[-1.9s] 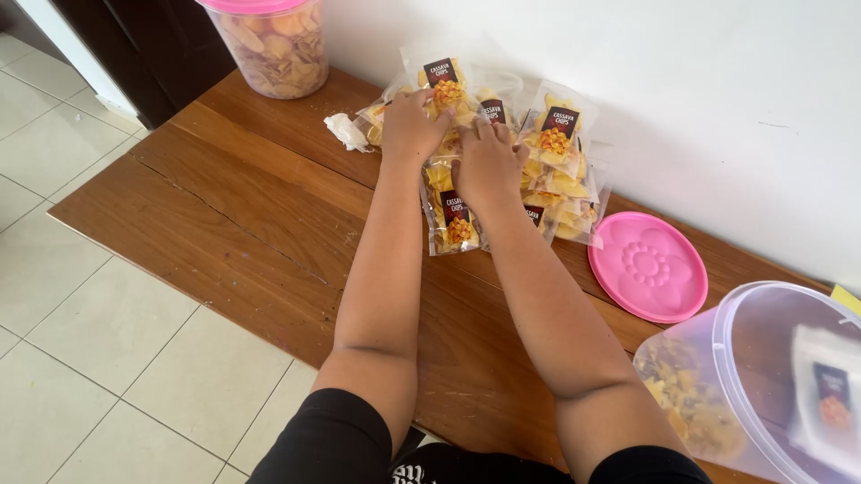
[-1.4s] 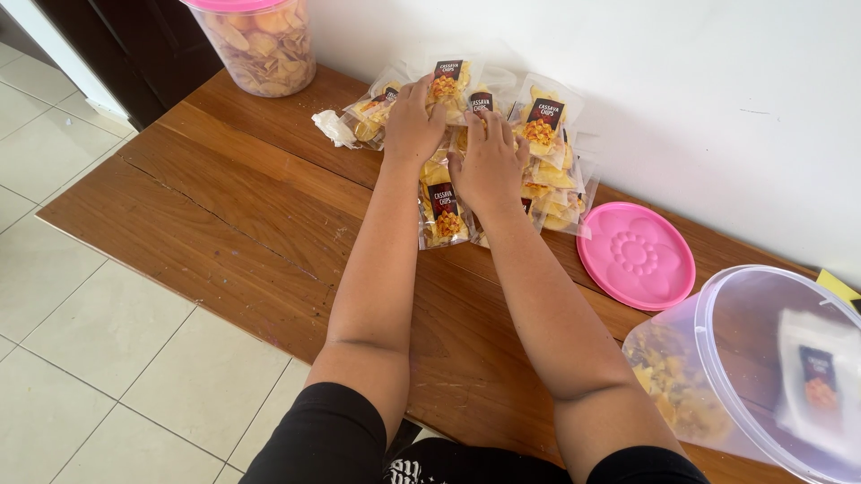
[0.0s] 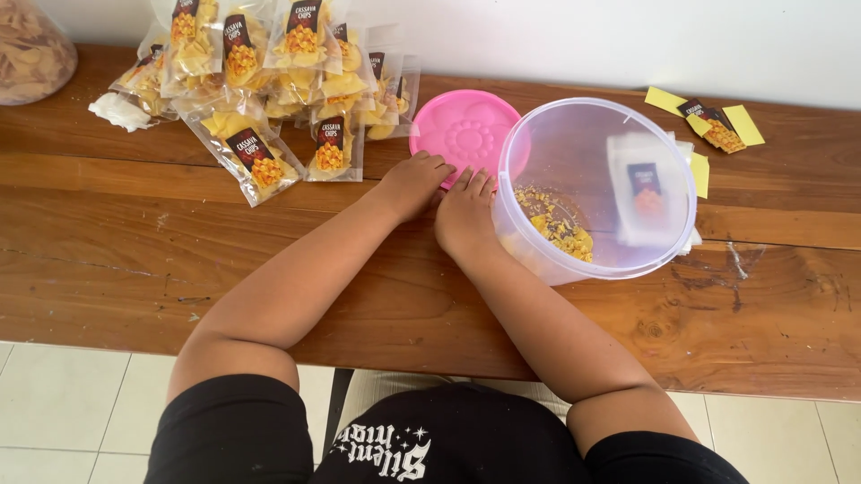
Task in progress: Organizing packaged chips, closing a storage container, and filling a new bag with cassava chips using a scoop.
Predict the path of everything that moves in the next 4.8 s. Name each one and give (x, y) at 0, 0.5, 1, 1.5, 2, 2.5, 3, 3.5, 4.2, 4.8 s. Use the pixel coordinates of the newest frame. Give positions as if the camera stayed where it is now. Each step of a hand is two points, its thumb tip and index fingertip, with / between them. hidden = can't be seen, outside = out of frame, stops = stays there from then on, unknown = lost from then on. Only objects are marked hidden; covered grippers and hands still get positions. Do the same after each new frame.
pink flower-patterned lid: (467, 137) (429, 211) (438, 287) (421, 299) (572, 220) (619, 202) (603, 192) (595, 187) (559, 221) (168, 259)
nearly empty clear plastic tub: (588, 198) (588, 198) (588, 198) (588, 198) (588, 198) (588, 198) (588, 198) (551, 246) (536, 268) (275, 290)
left hand: (440, 196)/(448, 174) (411, 281)/(405, 270) (382, 305)/(358, 282) (357, 321)/(346, 286) (450, 241)/(463, 204) (542, 184)/(521, 156) (522, 171)/(509, 145) (519, 162)/(510, 174) (472, 218)/(461, 245) (51, 327)/(72, 343)
right hand: (446, 203)/(472, 173) (445, 281)/(443, 256) (494, 304)/(511, 306) (488, 306)/(506, 303) (673, 235)/(691, 223) (711, 204)/(717, 211) (689, 197)/(700, 201) (680, 195)/(672, 210) (644, 211)/(643, 230) (274, 198)/(295, 212)

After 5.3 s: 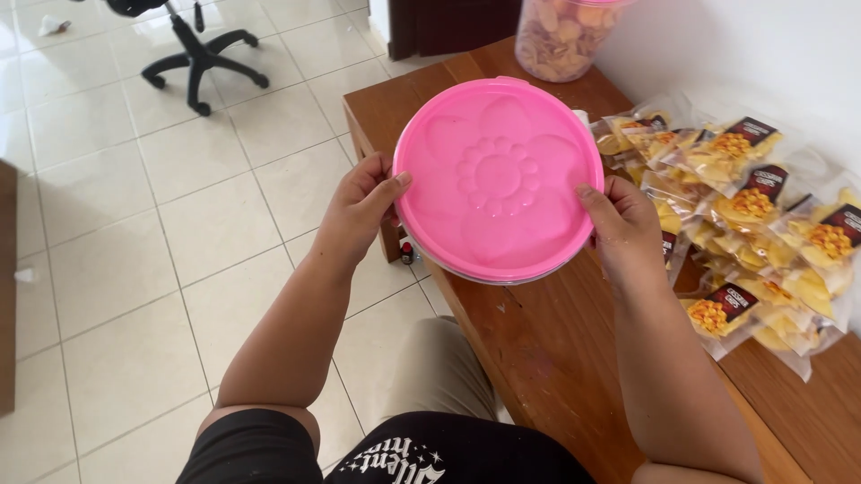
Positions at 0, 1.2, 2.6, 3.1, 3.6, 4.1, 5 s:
pink flower-patterned lid: (498, 179) (470, 60) (444, 39) (444, 39) (444, 39) (444, 39) hidden
nearly empty clear plastic tub: (492, 249) (455, 133) (439, 131) stops
clear plastic tub full of chips: (565, 38) (565, 38) (565, 38) (564, 36) (594, 39) (720, 265) outside
pink flower-patterned lid: (592, 3) (592, 3) (592, 3) (581, 2) (622, 1) (754, 245) outside
left hand: (408, 175)/(403, 187) (399, 49)/(397, 59) outside outside outside (730, 155)/(700, 145) outside
right hand: (584, 187)/(586, 208) (537, 74)/(538, 91) (601, 37)/(597, 63) outside/(618, 15) outside outside outside

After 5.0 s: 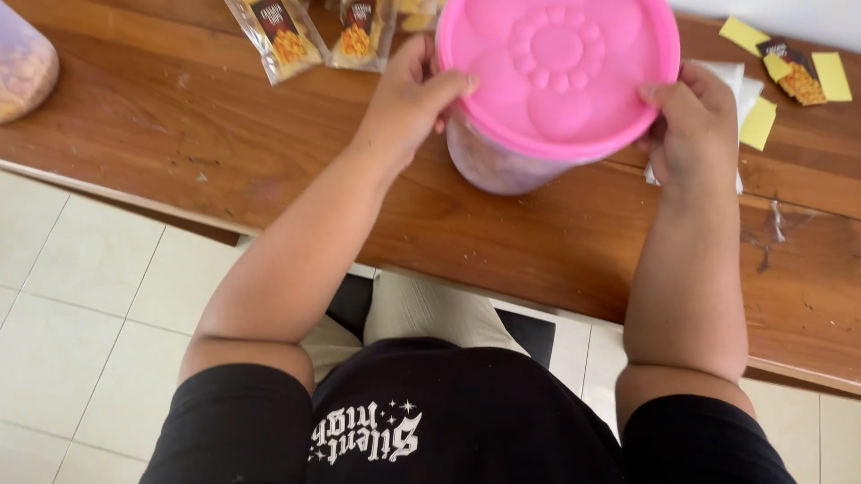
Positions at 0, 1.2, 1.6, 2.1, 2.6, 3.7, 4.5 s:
clear plastic tub full of chips: (531, 128) (535, 129) (532, 148) (519, 126) (526, 138) (543, 133) (544, 73)
pink flower-patterned lid: (557, 56) (556, 69) (541, 111) (537, 77) (555, 64) (586, 44) (834, 283)
left hand: (472, 86)/(463, 71) (460, 60)/(485, 50) (444, 90)/(466, 59) (443, 80)/(465, 71) (436, 66)/(469, 65) (472, 73)/(444, 96) (769, 268)/(773, 210)
right hand: (649, 94)/(649, 89) (658, 101)/(660, 106) outside (650, 84)/(641, 68) (718, 89)/(703, 60) outside/(712, 38) outside

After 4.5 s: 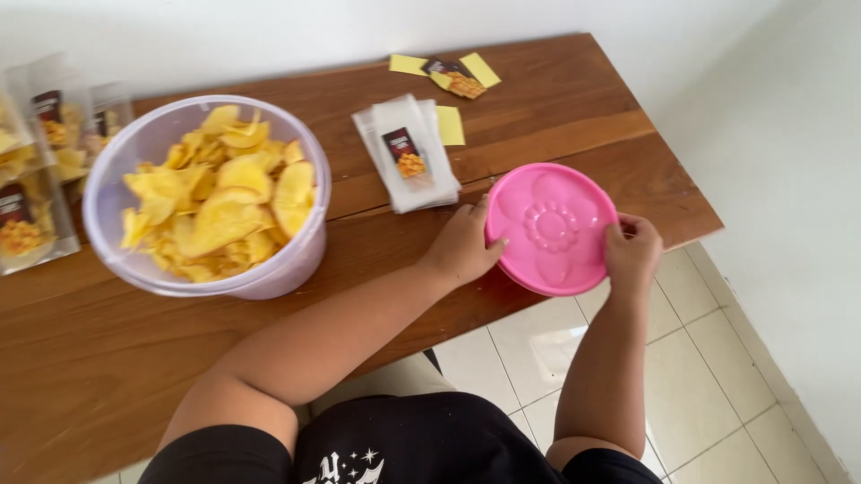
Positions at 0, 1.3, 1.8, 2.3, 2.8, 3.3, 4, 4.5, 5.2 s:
pink flower-patterned lid: (552, 229) (526, 251) stops
clear labeled zip pouch: (404, 152) (411, 160) (406, 160) (301, 174) (32, 209) (45, 359) (79, 368) (43, 366) (54, 343)
left hand: (508, 244)/(489, 197) (428, 210)/(417, 194) (424, 193)/(422, 193) (321, 304)/(310, 192) outside/(40, 40) (49, 283)/(183, 242) (82, 309)/(207, 285) (168, 313)/(130, 304) (171, 297)/(123, 259)
right hand: (614, 226)/(615, 219) (431, 186)/(463, 181) (448, 166)/(473, 175) unknown

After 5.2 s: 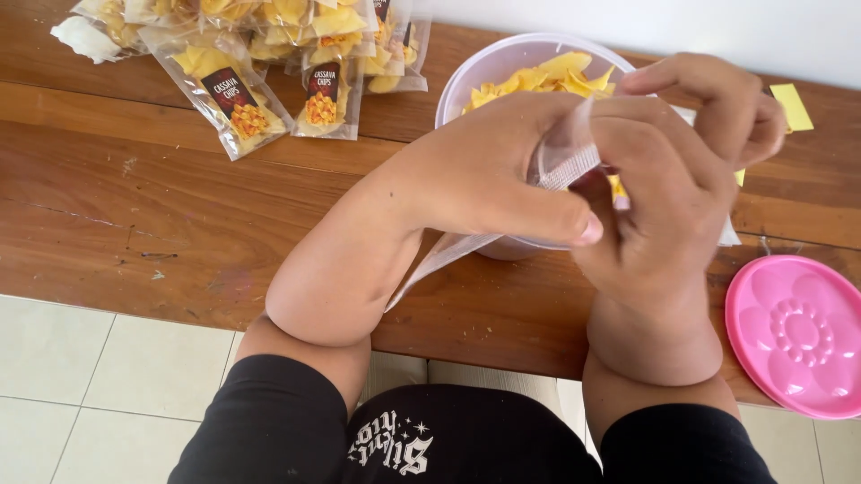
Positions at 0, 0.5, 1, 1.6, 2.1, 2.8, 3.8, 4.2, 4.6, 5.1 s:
clear labeled zip pouch: (498, 222) (531, 245) (664, 214) (514, 220) (506, 300) (458, 302) (475, 294) (478, 288) (480, 290) (464, 294)
oval cassava chip: (616, 162) (616, 162) (616, 162) (607, 165) (597, 168) (487, 289) (436, 318) (441, 314) (440, 313) (432, 312)
large long cassava chip: (537, 162) (537, 162) (537, 162) (537, 162) (537, 162) (537, 162) (537, 162) (515, 173) (534, 245) (502, 282)
left hand: (590, 224)/(548, 162) (637, 257)/(608, 242) (545, 321)/(591, 249) (546, 253)/(613, 139) (485, 329)/(561, 292) (472, 313)/(521, 305) (475, 316)/(541, 294) (475, 297)/(544, 279) (473, 304)/(559, 278) (462, 307)/(534, 295)
right hand: (595, 179)/(588, 158) (633, 267)/(636, 269) outside/(835, 74) (679, 116)/(716, 66) (634, 148)/(634, 146) (518, 287)/(503, 288) (554, 128)/(552, 120) (515, 154)/(524, 148) (584, 260)/(567, 233) (507, 267)/(511, 274)

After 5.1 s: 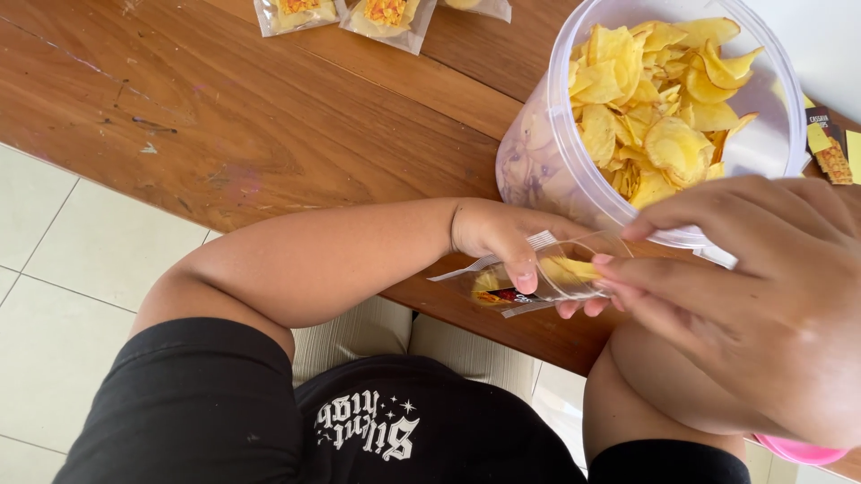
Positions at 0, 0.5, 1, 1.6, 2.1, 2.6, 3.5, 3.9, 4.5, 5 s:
clear labeled zip pouch: (531, 276) (521, 292) (516, 293) (523, 302) (542, 292) (543, 266) (547, 271) (548, 277) (547, 275) (546, 257)
large long cassava chip: (569, 272) (535, 295) hidden hidden hidden hidden hidden hidden hidden hidden
round cassava chip: (678, 148) (678, 148) (678, 148) (678, 148) (678, 148) (678, 148) (724, 103) hidden hidden hidden
flat yellow cassava chip: hidden hidden hidden hidden hidden hidden hidden hidden (675, 88) (687, 187)
left hand: (532, 291)/(610, 297) (515, 310)/(573, 309) (510, 301)/(623, 302) (502, 310)/(572, 342) (503, 297)/(598, 323) (511, 267)/(610, 279) (511, 278)/(615, 285) (509, 288)/(607, 302) (512, 288)/(612, 300) (518, 266)/(618, 266)
right hand: (605, 260)/(611, 270) (556, 290)/(552, 286) (550, 280)/(541, 257) (540, 311)/(554, 317) (572, 286)/(616, 258) (641, 180)/(623, 101) (678, 118)/(690, 79) (699, 133)/(668, 86) (663, 114)/(672, 46) (744, 169)/(770, 187)

